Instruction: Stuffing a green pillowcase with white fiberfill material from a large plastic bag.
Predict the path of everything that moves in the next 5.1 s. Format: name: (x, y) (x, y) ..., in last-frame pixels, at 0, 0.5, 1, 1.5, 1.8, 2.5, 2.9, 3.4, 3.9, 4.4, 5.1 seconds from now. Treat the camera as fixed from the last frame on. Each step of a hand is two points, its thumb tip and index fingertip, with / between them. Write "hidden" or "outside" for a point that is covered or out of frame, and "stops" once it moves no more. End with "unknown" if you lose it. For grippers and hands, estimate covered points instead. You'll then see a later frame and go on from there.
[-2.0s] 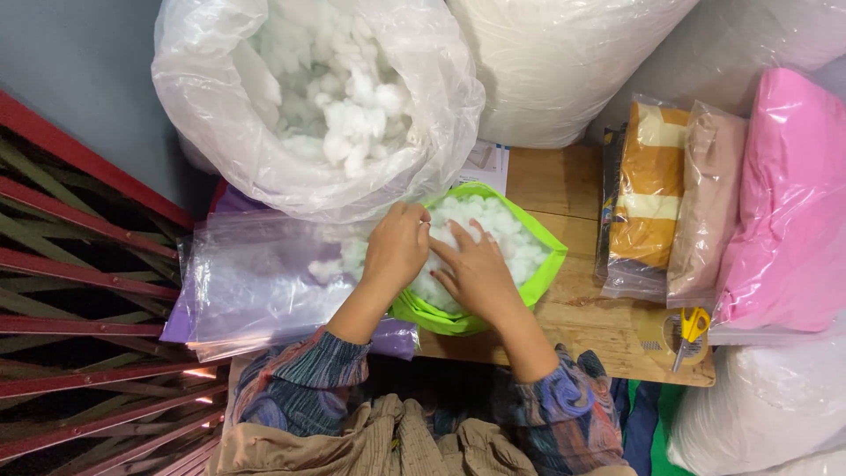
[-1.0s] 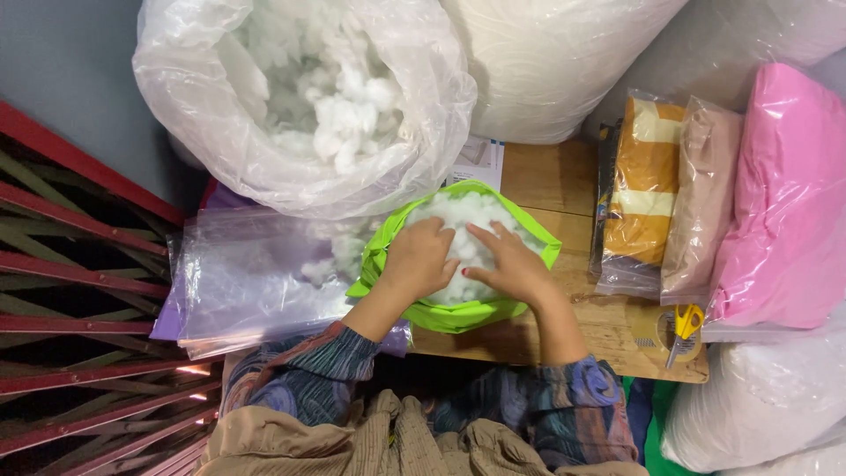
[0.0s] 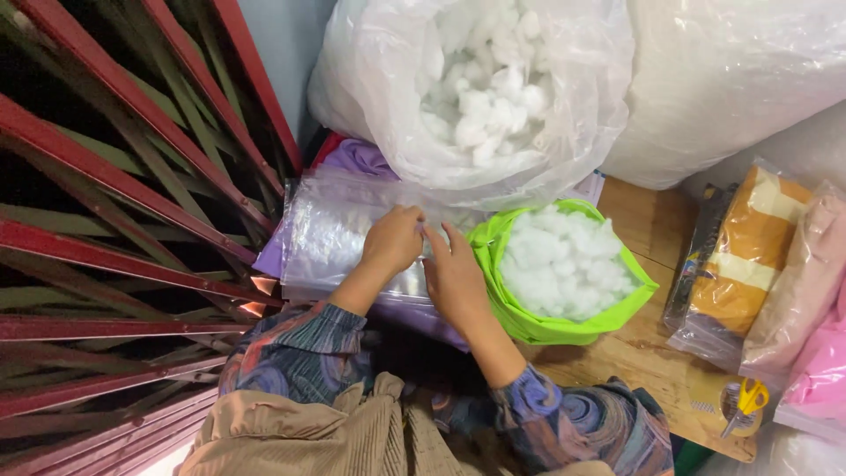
green pillowcase: (560, 272) (560, 272) (560, 272) (560, 272) (550, 284) (564, 284) (547, 285) (539, 294) (562, 292) (540, 286) (549, 294)
small clump of white fiberfill: (423, 235) (433, 234) (555, 240) hidden hidden hidden hidden hidden hidden hidden hidden
left hand: (417, 229)/(420, 224) (418, 239)/(423, 236) (524, 246)/(533, 219) (537, 297)/(568, 274) (529, 318)/(545, 305) (547, 278)/(562, 266) (535, 296)/(553, 270) (520, 310)/(519, 272) (557, 311)/(559, 258) (510, 316)/(534, 253) (519, 326)/(536, 262)
right hand: (427, 266)/(425, 226) (441, 246)/(436, 227) (570, 259)/(584, 220) (575, 309)/(573, 287) (545, 324)/(546, 325) (574, 274)/(584, 248) (533, 306)/(550, 275) (543, 308)/(571, 290) (585, 276)/(597, 253) (529, 300)/(546, 263) (568, 316)/(571, 269)

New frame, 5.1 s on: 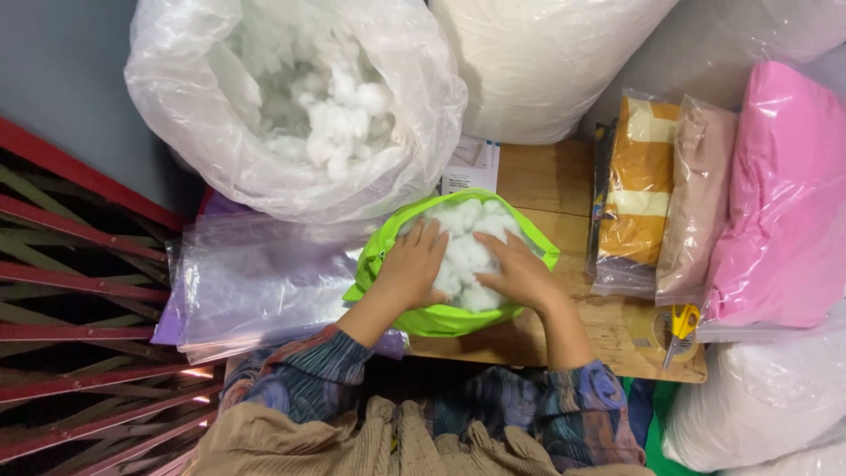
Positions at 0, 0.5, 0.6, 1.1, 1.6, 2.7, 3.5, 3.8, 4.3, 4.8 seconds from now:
left hand: (442, 300)/(442, 234) (433, 265)/(431, 236) (431, 284)/(425, 244) (450, 271)/(430, 221) (433, 280)/(420, 238) (415, 292)/(423, 268) (430, 258)/(435, 238) (442, 274)/(444, 227) (439, 272)/(436, 265) (466, 275)/(461, 238)
right hand: (479, 277)/(474, 231) (450, 261)/(438, 225) (453, 260)/(453, 233) (455, 252)/(453, 222) (441, 245)/(436, 220) (470, 305)/(460, 271) (446, 241)/(453, 225) (453, 237)/(453, 218) (447, 232)/(442, 212) (479, 238)/(487, 220)

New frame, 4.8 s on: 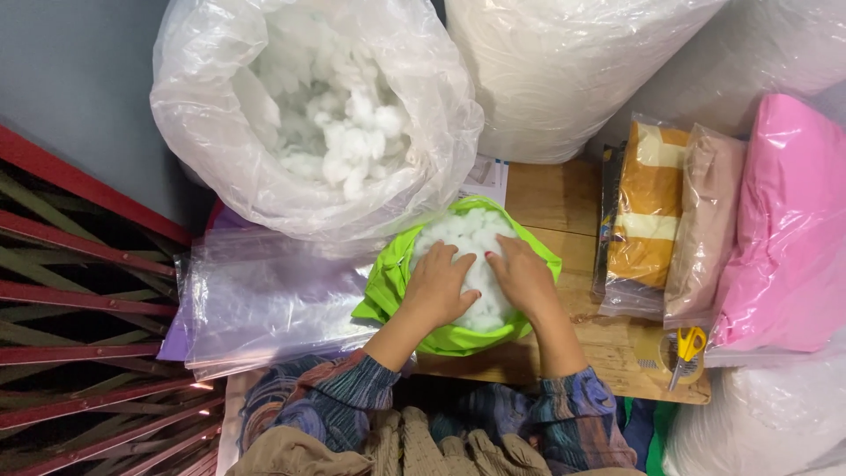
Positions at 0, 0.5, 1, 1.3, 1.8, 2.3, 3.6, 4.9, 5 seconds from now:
left hand: (476, 293)/(471, 256) (455, 313)/(442, 269) (485, 293)/(482, 267) (477, 313)/(475, 279) (485, 315)/(503, 296) (495, 316)/(502, 299) (450, 264)/(459, 243) (444, 279)/(442, 261) (450, 276)/(456, 257)
right hand: (489, 257)/(497, 238) (501, 290)/(494, 268) (492, 304)/(491, 273) (495, 306)/(490, 277) (537, 305)/(532, 295) (566, 301)/(557, 287) (466, 244)/(465, 214) (459, 264)/(453, 237) (470, 267)/(462, 238)

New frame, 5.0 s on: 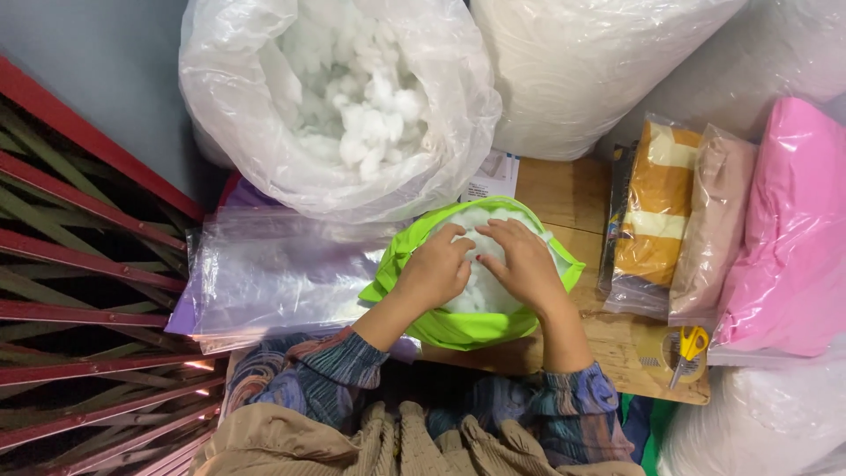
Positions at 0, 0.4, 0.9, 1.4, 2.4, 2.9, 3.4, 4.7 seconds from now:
thin tuft of white fiberfill: hidden hidden hidden hidden (401, 131) (507, 225) hidden hidden
left hand: (466, 265)/(472, 247) (462, 350)/(464, 279) (476, 305)/(482, 262) (423, 169)/(418, 148) (376, 140)/(366, 124) (476, 202)/(476, 190) (475, 290)/(474, 263) (439, 232)/(444, 223)
right hand: (486, 257)/(478, 228) (479, 323)/(471, 274) (506, 302)/(493, 261) (448, 245)/(442, 225) (428, 125)/(431, 105) (534, 221)/(545, 202) (478, 284)/(480, 252) (475, 248)/(476, 227)

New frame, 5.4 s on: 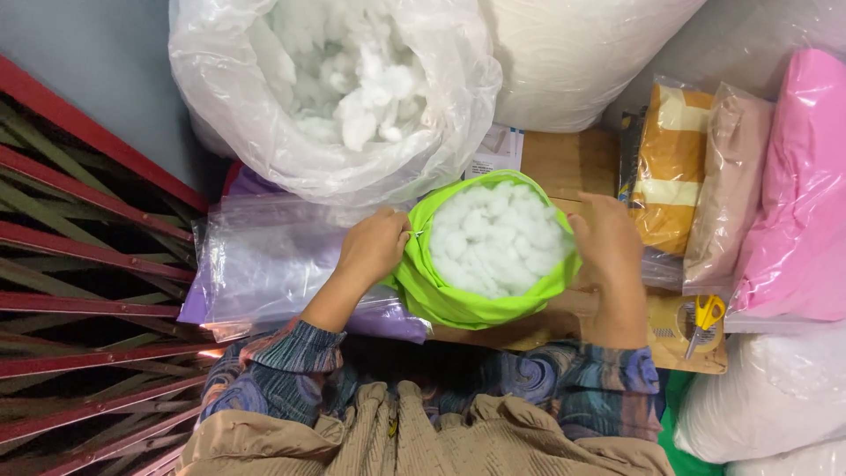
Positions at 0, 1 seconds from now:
green pillowcase: (486, 250) (460, 251)
left hand: (405, 234)/(403, 234) (483, 274)/(481, 245)
right hand: (573, 220)/(582, 196) (519, 233)/(513, 222)

